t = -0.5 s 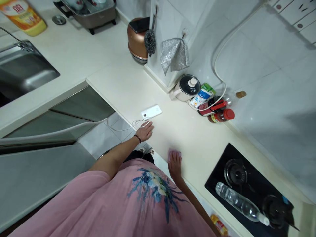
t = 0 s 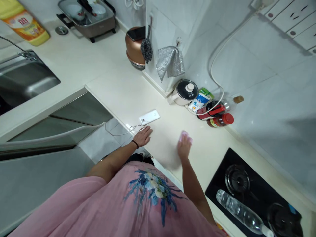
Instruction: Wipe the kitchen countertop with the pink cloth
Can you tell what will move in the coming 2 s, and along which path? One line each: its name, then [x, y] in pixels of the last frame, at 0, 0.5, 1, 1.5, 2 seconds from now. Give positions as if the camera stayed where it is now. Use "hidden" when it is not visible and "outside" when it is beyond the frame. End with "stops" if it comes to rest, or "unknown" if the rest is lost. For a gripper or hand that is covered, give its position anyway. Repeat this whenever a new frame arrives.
pink cloth: [185, 138] [183, 137] [181, 136] [183, 149] [190, 158]

